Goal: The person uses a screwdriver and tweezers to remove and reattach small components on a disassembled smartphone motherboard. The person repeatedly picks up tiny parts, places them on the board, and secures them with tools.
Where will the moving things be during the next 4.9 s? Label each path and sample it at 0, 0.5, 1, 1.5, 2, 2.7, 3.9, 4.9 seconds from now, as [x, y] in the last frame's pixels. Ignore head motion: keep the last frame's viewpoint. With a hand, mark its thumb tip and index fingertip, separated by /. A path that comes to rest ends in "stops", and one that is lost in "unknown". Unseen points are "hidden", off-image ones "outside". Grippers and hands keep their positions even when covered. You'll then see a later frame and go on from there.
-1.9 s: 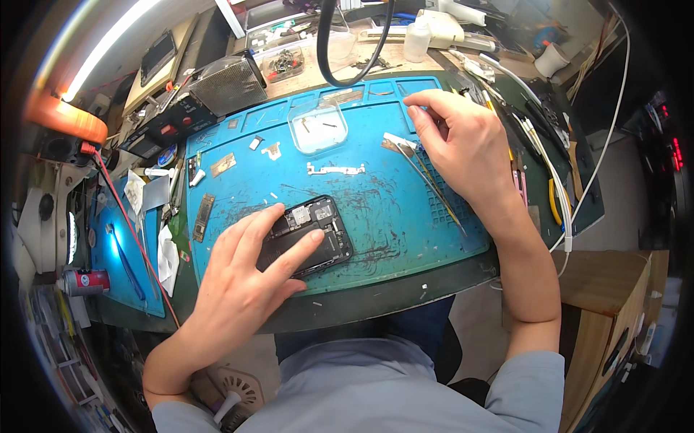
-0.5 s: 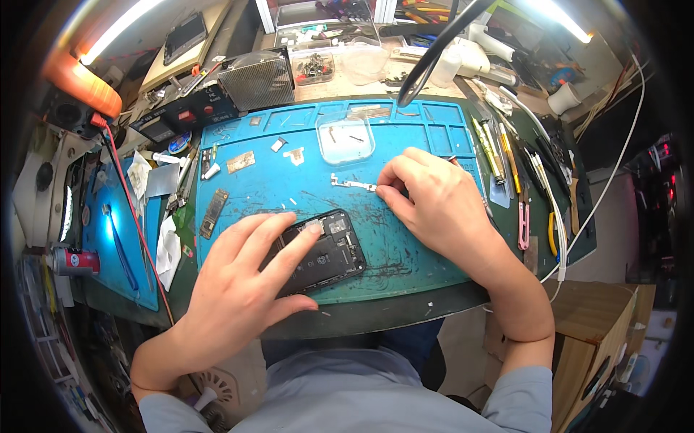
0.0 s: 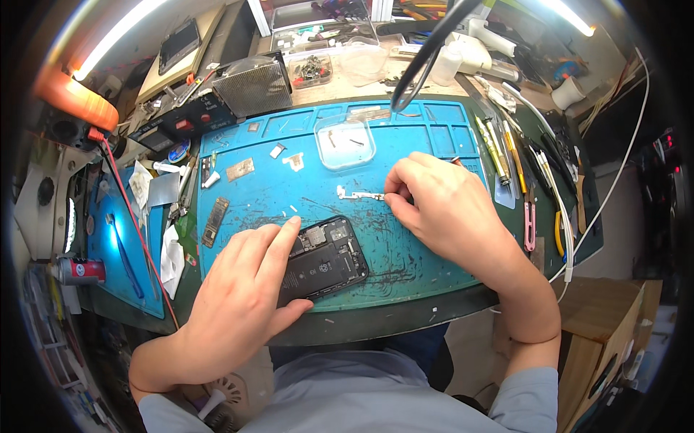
opened black smartphone: [312, 263] [308, 267] [327, 282] stops
thin silver metal bracket: [363, 196] [363, 194] [357, 190] [358, 227] [348, 229] [355, 228] [359, 239] [361, 241]
metal tweezers with yellow band: [447, 206] [447, 206] [447, 206] [447, 206] [447, 206] [451, 201] [408, 269] [413, 291]
left hand: [297, 308]/[295, 223] [291, 266]/[287, 231] [304, 273]/[296, 258] [302, 255]/[288, 239] [315, 232]/[323, 219] [318, 225]/[322, 215] [318, 250]/[338, 225] [336, 241]/[339, 230]
right hand: [392, 196]/[400, 193] [395, 198]/[397, 193] [395, 195]/[391, 187] [397, 244]/[389, 230] [394, 262]/[379, 237] [456, 225]/[447, 197] [382, 259]/[383, 241] [383, 291]/[387, 269]

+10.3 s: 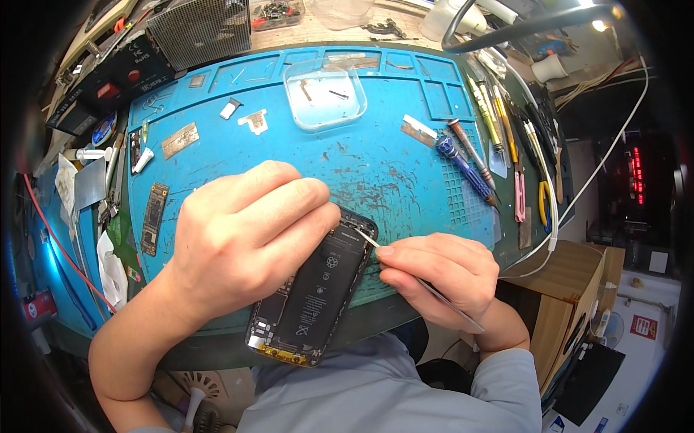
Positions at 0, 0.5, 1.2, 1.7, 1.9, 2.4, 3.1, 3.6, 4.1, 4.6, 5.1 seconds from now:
thin silver metal bracket: [350, 224] [350, 224] [350, 223] [350, 222] [350, 222] [349, 222] [350, 222] [350, 223] [349, 221] [347, 219] [355, 207]
metal tweezers with yellow band: [419, 280] [418, 282] [418, 283] [419, 283] [419, 282] [419, 281] [419, 281] [418, 282] [417, 280] [430, 244] [433, 222]
right hand: [381, 273]/[383, 250] [378, 275]/[383, 252] [376, 277]/[381, 252] [376, 274]/[383, 252] [376, 274]/[381, 252] [377, 272]/[382, 252] [376, 272]/[383, 253] [376, 273]/[383, 254] [374, 275]/[382, 253] [381, 258]/[392, 226] [383, 206]/[385, 195]

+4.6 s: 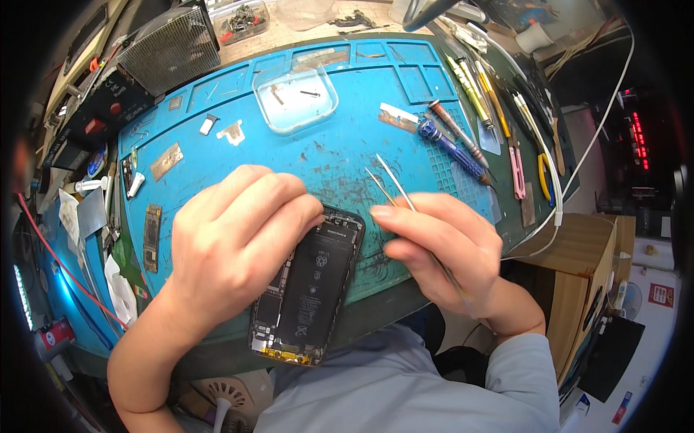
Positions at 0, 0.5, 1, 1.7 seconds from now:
thin silver metal bracket: [334, 216] [341, 203] [345, 196] [333, 223]
metal tweezers with yellow band: [421, 233] [423, 210] [423, 188] [401, 202]
left hand: [299, 221]/[303, 207] [287, 202]/[314, 177] [318, 217]/[331, 191] [295, 249]/[321, 235]
right hand: [373, 252]/[377, 219] [369, 199]/[370, 188] [358, 190]/[356, 181] [351, 218]/[337, 205]

